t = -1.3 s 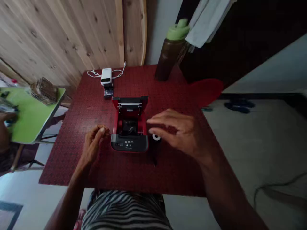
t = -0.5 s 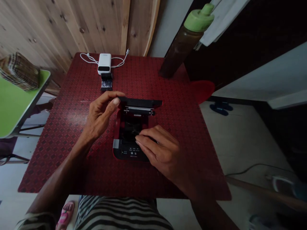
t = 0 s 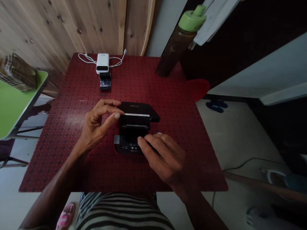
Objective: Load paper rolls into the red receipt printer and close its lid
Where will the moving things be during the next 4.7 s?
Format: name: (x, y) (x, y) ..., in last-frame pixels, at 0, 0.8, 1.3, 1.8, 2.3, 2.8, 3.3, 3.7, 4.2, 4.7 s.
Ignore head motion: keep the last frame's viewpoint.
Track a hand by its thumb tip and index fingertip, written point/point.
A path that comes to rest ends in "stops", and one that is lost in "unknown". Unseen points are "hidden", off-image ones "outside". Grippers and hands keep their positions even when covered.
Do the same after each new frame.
left hand: (120, 113)/(123, 115) (118, 141)/(124, 133) (113, 135)/(111, 119) (118, 135)/(116, 124) (118, 134)/(115, 124) (116, 135)/(115, 124) (114, 138)/(116, 119) stops
right hand: (143, 141)/(138, 139) (142, 145)/(137, 143) (155, 140)/(151, 129) (159, 125)/(156, 126) (160, 124)/(156, 127) (165, 124)/(160, 126) (132, 122)/(128, 119) (129, 116)/(124, 117) stops

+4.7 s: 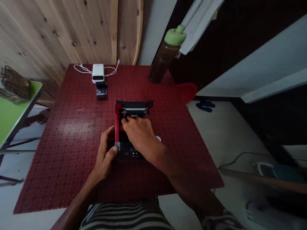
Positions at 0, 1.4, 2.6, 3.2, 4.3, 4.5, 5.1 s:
black paper roll with white core: hidden (173, 106) (153, 114) stops
black paper roll with white core: (158, 139) (158, 139) (158, 142) (146, 132) (131, 131) stops
right hand: (128, 123)/(123, 125) (170, 106)/(171, 99) (156, 147)/(152, 136) (147, 134)/(141, 132) (135, 133)/(128, 134) (136, 131)/(127, 131) (133, 129)/(123, 132)

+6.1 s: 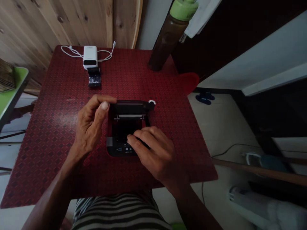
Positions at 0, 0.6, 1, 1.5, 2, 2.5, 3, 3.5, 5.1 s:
black paper roll with white core: (127, 128) hidden hidden hidden hidden (123, 129) (122, 123) (122, 124) (152, 134)
left hand: (109, 101)/(116, 105) (117, 128)/(109, 107) (108, 129)/(105, 113) (109, 139)/(105, 121) (110, 138)/(106, 121) (103, 127)/(103, 116) (102, 108)/(113, 108) (105, 109)/(115, 113) (107, 107)/(114, 115)
right hand: (133, 137)/(127, 140) (127, 146)/(127, 140) (143, 145)/(146, 127) (149, 144)/(144, 130) (157, 143)/(146, 131) (146, 131)/(140, 125) (123, 123)/(117, 126) (125, 125)/(122, 126) (151, 113)/(153, 103)

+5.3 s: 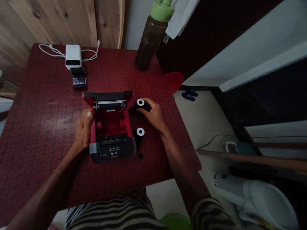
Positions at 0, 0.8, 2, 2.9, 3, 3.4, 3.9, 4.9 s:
black paper roll with white core: (139, 105) (109, 127) (109, 131) hidden hidden hidden hidden (112, 130)
left hand: (92, 110)/(100, 119) (90, 112)/(95, 123) (75, 103)/(91, 98) (101, 133)/(92, 113) (101, 133)/(92, 113) (98, 134)/(91, 116) (95, 145)/(91, 124) (96, 143)/(91, 124)
right hand: (136, 108)/(137, 103) (119, 128)/(109, 132) (117, 135)/(110, 142) (119, 148)/(110, 148) (118, 148)/(110, 147) (120, 149)/(111, 140) (147, 115)/(142, 120) (144, 117)/(142, 120)

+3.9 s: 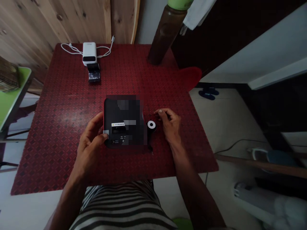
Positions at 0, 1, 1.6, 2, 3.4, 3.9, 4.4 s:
black paper roll with white core: hidden (123, 120) (119, 120) (120, 117) (150, 101) stops
black paper roll with white core: (151, 128) (151, 128) (151, 128) (151, 128) (151, 128) (150, 126) (119, 120)
left hand: (108, 132)/(105, 114) (109, 130)/(105, 113) (98, 98)/(103, 95) (102, 92)/(110, 103) unknown
right hand: (159, 108)/(154, 113) (156, 110)/(153, 114) (123, 119)/(118, 122) (123, 117)/(118, 121) (150, 110)/(150, 99) (149, 130)/(148, 122) (129, 123)/(119, 122)

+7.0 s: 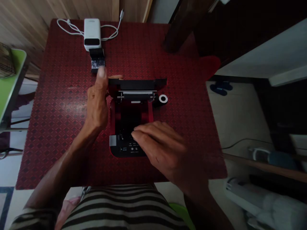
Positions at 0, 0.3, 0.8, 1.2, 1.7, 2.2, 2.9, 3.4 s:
black paper roll with white core: (130, 123) hidden hidden hidden hidden (131, 121) (128, 120) (127, 114)
left hand: (95, 63)/(123, 82) (120, 105)/(113, 81) (121, 127)/(114, 101) (114, 131)/(111, 107) (114, 136)/(110, 112) (115, 135)/(110, 112) (105, 106)/(111, 105) (107, 108)/(115, 109)
right hand: (139, 134)/(130, 137) (139, 146)/(131, 141) (135, 144)/(130, 143) (145, 146)/(144, 134) (156, 152)/(152, 130) (154, 151)/(152, 131) (130, 120)/(124, 120) (131, 114)/(123, 114)

